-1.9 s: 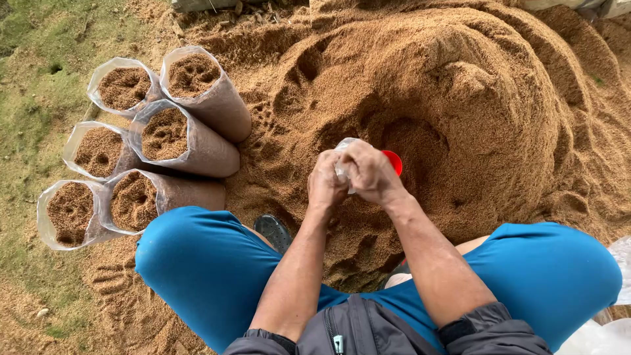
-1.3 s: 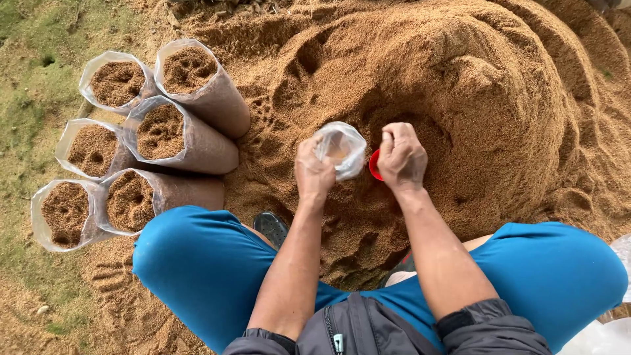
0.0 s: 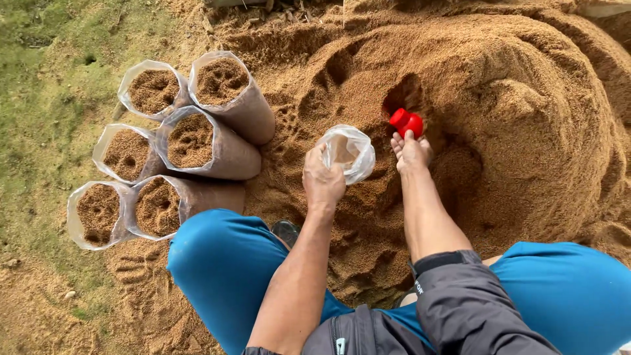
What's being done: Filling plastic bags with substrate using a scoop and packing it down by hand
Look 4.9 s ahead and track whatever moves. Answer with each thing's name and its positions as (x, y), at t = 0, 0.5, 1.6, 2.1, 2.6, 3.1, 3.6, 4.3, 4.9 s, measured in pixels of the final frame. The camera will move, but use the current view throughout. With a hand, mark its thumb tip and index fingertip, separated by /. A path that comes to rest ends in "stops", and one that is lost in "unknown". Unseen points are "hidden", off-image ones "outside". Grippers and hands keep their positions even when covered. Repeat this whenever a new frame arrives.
clear plastic bag: (347, 154) (356, 158) (365, 174) (371, 165) (379, 153) (372, 141) (375, 145) stops
red plastic scoop: (406, 123) (411, 142) (422, 177) (439, 162) (456, 138) (393, 144) (430, 116) (443, 125) (408, 131)
left hand: (330, 170)/(327, 146) (338, 172)/(339, 153) (357, 188)/(349, 168) (361, 176)/(356, 159) (372, 164)/(361, 139) (378, 161)/(366, 134) (366, 162)/(356, 135) (371, 160)/(362, 135) (371, 163)/(362, 135)
right hand: (414, 132)/(418, 134) (419, 139)/(424, 138) (420, 173)/(436, 181) (428, 165)/(450, 155) (469, 142)/(472, 135) (384, 160)/(405, 136) (427, 131)/(434, 107) (454, 134)/(457, 126) (403, 143)/(422, 117)

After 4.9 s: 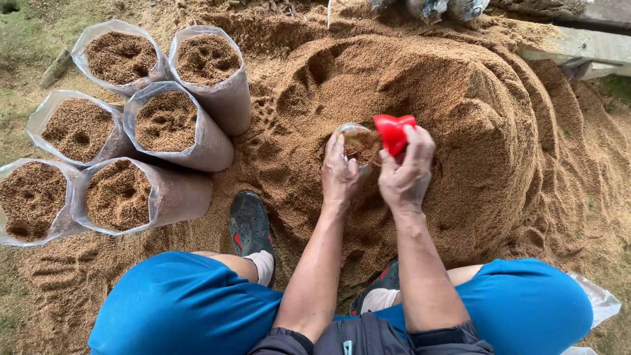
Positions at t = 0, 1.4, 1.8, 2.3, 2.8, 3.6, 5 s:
clear plastic bag: (357, 147) (355, 154) (349, 155) (343, 160) (344, 166) (341, 161) (343, 168)
red plastic scoop: (394, 133) (389, 141) (401, 146) (416, 185) stops
left hand: (350, 162)/(343, 133) (350, 171)/(346, 140) (341, 176)/(326, 136) (338, 178)/(324, 146) (316, 177)/(318, 168) (320, 165)/(316, 164) (320, 184)/(312, 177)
right hand: (384, 144)/(406, 122) (388, 154)/(408, 137) (395, 159)/(419, 146) (361, 166)/(361, 157) (373, 163)/(368, 155) (331, 179)/(327, 182) (319, 180)/(320, 183)

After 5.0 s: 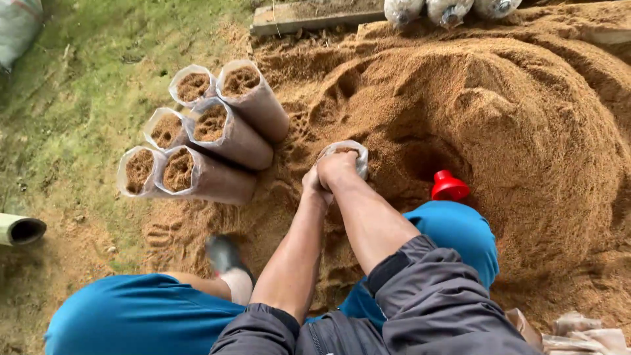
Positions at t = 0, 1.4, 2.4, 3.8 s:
clear plastic bag: (347, 156) (331, 146) (345, 144) (347, 145)
red plastic scoop: (449, 186) (449, 186) (449, 186) (429, 190)
left hand: (320, 166)/(319, 162) (317, 157)/(320, 150) (319, 133)/(327, 135) (337, 163)/(340, 159)
right hand: (326, 166)/(331, 172) (341, 165)/(351, 163) (357, 157)/(356, 157) (418, 191)/(426, 173)

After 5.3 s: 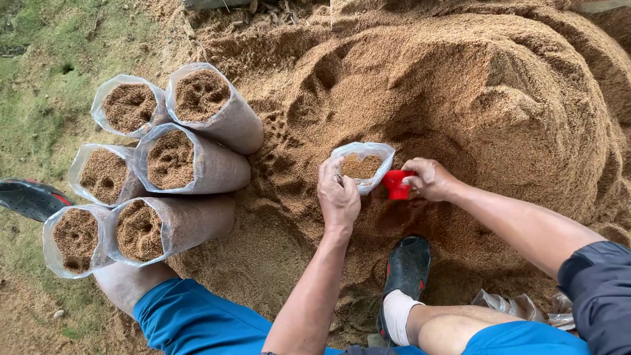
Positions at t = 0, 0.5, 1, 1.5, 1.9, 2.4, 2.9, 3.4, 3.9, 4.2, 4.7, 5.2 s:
red plastic scoop: (398, 183) (407, 168) (410, 176) (382, 172) (424, 149) (404, 177) stops
left hand: (344, 182)/(343, 156) (351, 187)/(349, 151) (354, 191)/(352, 152) (351, 187)/(354, 168) (350, 191)/(356, 174) (349, 194)/(355, 168) (342, 190)/(342, 165) (334, 192)/(341, 169) (350, 189)/(357, 174) (341, 188)/(345, 163) (337, 185)/(348, 163) (342, 184)/(346, 167)
right hand: (406, 180)/(403, 177) (422, 169)/(417, 169) (426, 187)/(426, 185) (402, 156)/(395, 161) (444, 141)/(437, 149) (372, 206)/(364, 174) (366, 189)/(356, 189) (365, 186)/(364, 187) (362, 184)/(359, 179) (366, 186)/(365, 184) (372, 178)/(370, 180) (363, 185)/(362, 179)

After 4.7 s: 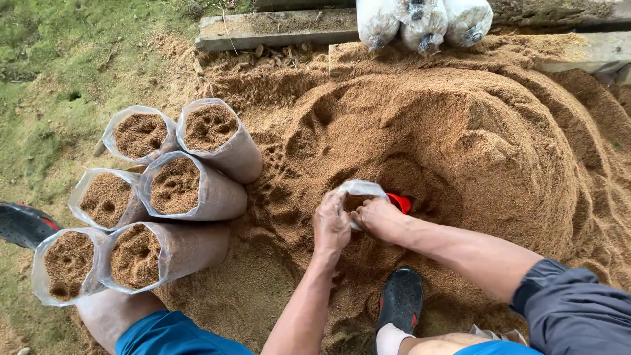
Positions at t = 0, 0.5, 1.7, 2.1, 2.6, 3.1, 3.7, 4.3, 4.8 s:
red plastic scoop: (399, 203) (399, 203) (394, 206) (405, 181) (411, 173) (383, 210) (389, 181) (403, 184) (403, 184)
left hand: (336, 208)/(347, 188) (341, 207)/(344, 191) (350, 224)/(356, 218) (354, 226)/(357, 221) (345, 217)/(345, 201) (344, 216)/(344, 188) (344, 217)/(347, 194) (345, 221)/(351, 196) (342, 221)/(344, 190)
right hand: (368, 205)/(366, 207) (360, 210)/(358, 204) (401, 207)/(401, 206) (410, 181)/(412, 184) (422, 188)/(421, 186) (398, 222)/(399, 217) (407, 165)/(395, 169) (379, 194)/(384, 189) (371, 230)/(358, 203)

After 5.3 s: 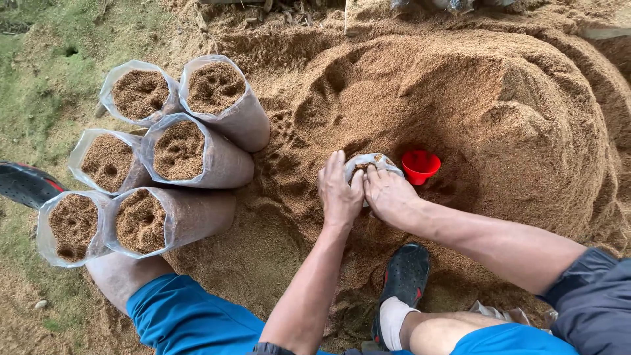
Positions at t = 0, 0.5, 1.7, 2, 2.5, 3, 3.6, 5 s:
clear plastic bag: (371, 172) (376, 171) (366, 178) (365, 178) (359, 177) (362, 178) (360, 180) (368, 181)
left hand: (357, 170)/(343, 152) (354, 164)/(357, 157) (344, 186)/(341, 178) (346, 173)/(336, 165) (336, 173)/(341, 167) (345, 178)/(353, 171) (341, 171)/(350, 169) (350, 178)/(350, 172)
right hand: (373, 204)/(370, 177) (368, 197)/(371, 178) (373, 198)/(370, 195) (377, 191)/(375, 189) (375, 188)/(366, 184) (368, 194)/(369, 194) (377, 186)/(376, 185) (374, 206)/(369, 196)

